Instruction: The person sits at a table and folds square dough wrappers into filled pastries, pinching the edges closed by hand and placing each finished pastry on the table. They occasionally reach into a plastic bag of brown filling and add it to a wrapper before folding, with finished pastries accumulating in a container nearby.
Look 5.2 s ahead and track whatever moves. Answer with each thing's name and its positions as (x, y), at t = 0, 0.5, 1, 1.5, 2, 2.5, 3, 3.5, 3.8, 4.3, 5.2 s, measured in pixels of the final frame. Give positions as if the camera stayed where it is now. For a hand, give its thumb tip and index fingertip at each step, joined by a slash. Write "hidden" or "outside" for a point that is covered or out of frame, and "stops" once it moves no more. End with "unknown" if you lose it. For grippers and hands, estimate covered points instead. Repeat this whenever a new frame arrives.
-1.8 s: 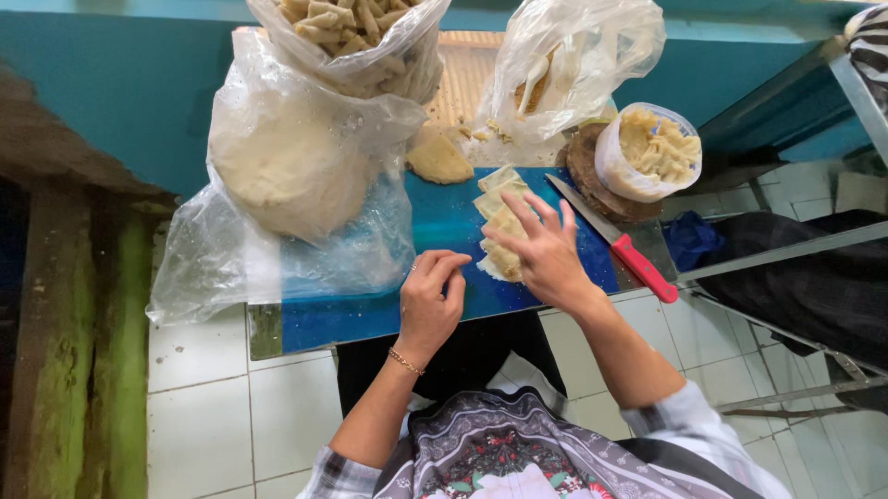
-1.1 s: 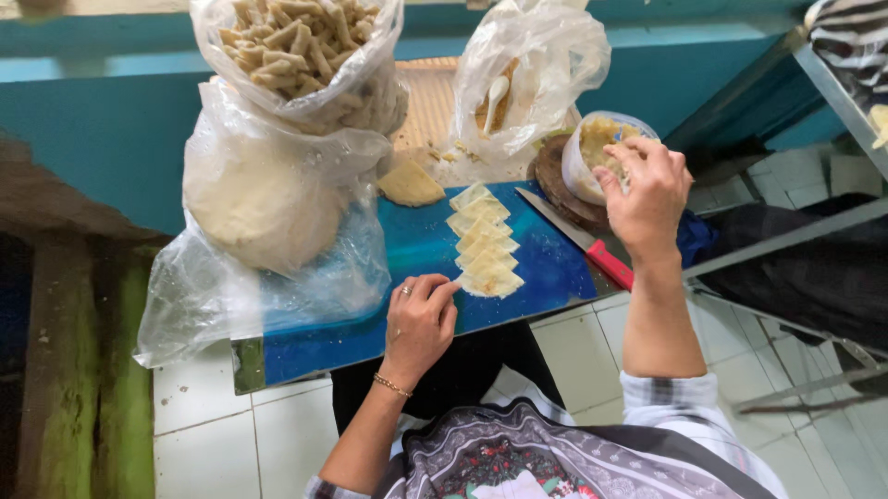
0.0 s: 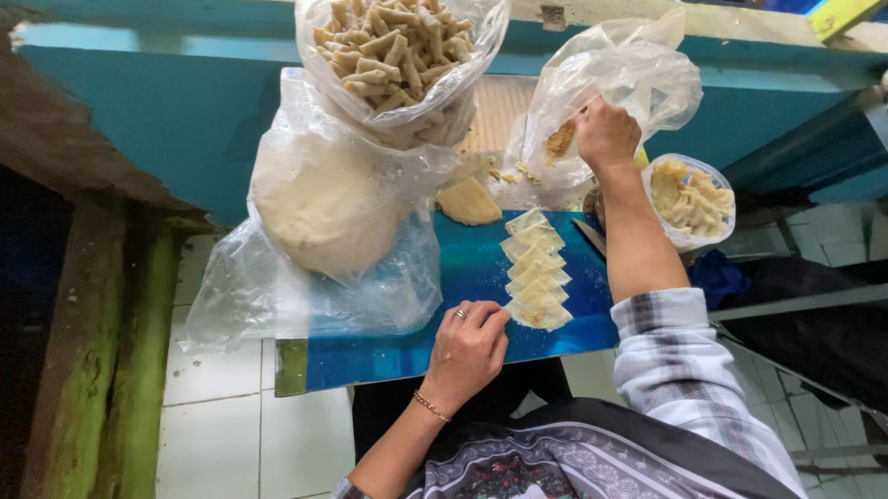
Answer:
small white plastic spoon: hidden (567, 133) (553, 294) (547, 305) (584, 148) (563, 146) stops
thin pale dough wrapper: (538, 312) (538, 312) (538, 312) (538, 312) (538, 312) (538, 312) (536, 308) (533, 302) (530, 332) stops
left hand: (499, 332)/(505, 316) (499, 331)/(505, 317) (514, 322)/(525, 306) (525, 331)/(544, 314) (514, 314)/(510, 306) (515, 314)/(507, 308) (531, 326)/(530, 308) (520, 318)/(529, 316) (524, 349)/(527, 347) (532, 353)/(534, 345) (535, 342)/(529, 342)
right hand: (580, 119)/(586, 116) (580, 133)/(578, 131) (572, 295)/(572, 290) (576, 314)/(566, 298) (608, 154)/(603, 155) (567, 312)/(574, 307) (550, 328)/(562, 307) (547, 324)/(543, 313) (537, 353)/(544, 350) (541, 345)/(544, 340) (679, 254)/(671, 240)

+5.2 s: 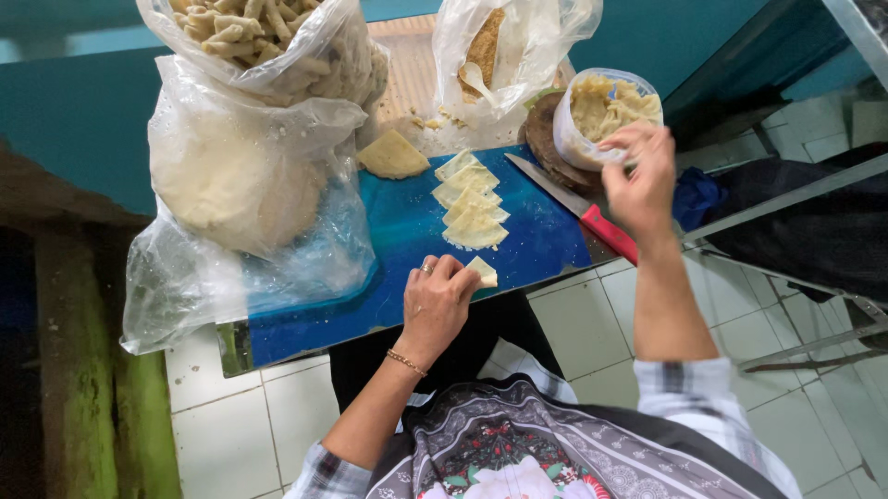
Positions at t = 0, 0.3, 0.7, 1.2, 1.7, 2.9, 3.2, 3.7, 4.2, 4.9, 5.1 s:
small white plastic spoon: (475, 79) (475, 79) (475, 79) (475, 79) (475, 79) (469, 85) (475, 82) (478, 88) (481, 83) (480, 224) (485, 217)
thin pale dough wrapper: (481, 273) (485, 279) (485, 274) (481, 269) (479, 255) hidden hidden hidden hidden hidden hidden
left hand: (477, 282)/(471, 283) (476, 282)/(472, 283) (477, 279)/(470, 277) (473, 273)/(471, 272) (470, 270)/(471, 252) (302, 21)/(274, 5) outside (409, 184)/(417, 185) (454, 264)/(458, 246) (458, 252)/(477, 231) (448, 249)/(458, 233)
right hand: (604, 168)/(592, 155) (509, 277)/(477, 260) (495, 285)/(496, 269) (485, 284)/(489, 271) (490, 279)/(482, 253) (480, 76)/(479, 78) (488, 70)/(487, 71) (495, 73)/(503, 83) (507, 89)/(502, 96) (518, 232)/(501, 214) (523, 225)/(508, 208)

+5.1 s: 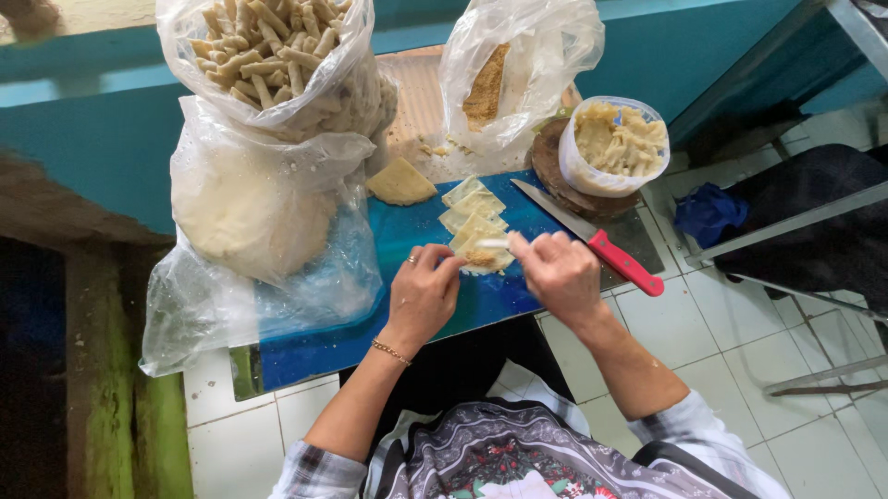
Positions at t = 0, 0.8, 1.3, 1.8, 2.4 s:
small white plastic spoon: (490, 244) (480, 106) stops
thin pale dough wrapper: (484, 258) (484, 258) (481, 253) (473, 248) (485, 286)
left hand: (454, 274)/(463, 259) (460, 263)/(453, 261) (470, 275)/(469, 264) (460, 252)/(460, 250) (452, 255)/(456, 249)
right hand: (527, 252)/(512, 235) (506, 257)/(517, 251) (490, 269)/(497, 256) (487, 265)/(479, 255) (497, 303)/(492, 300)

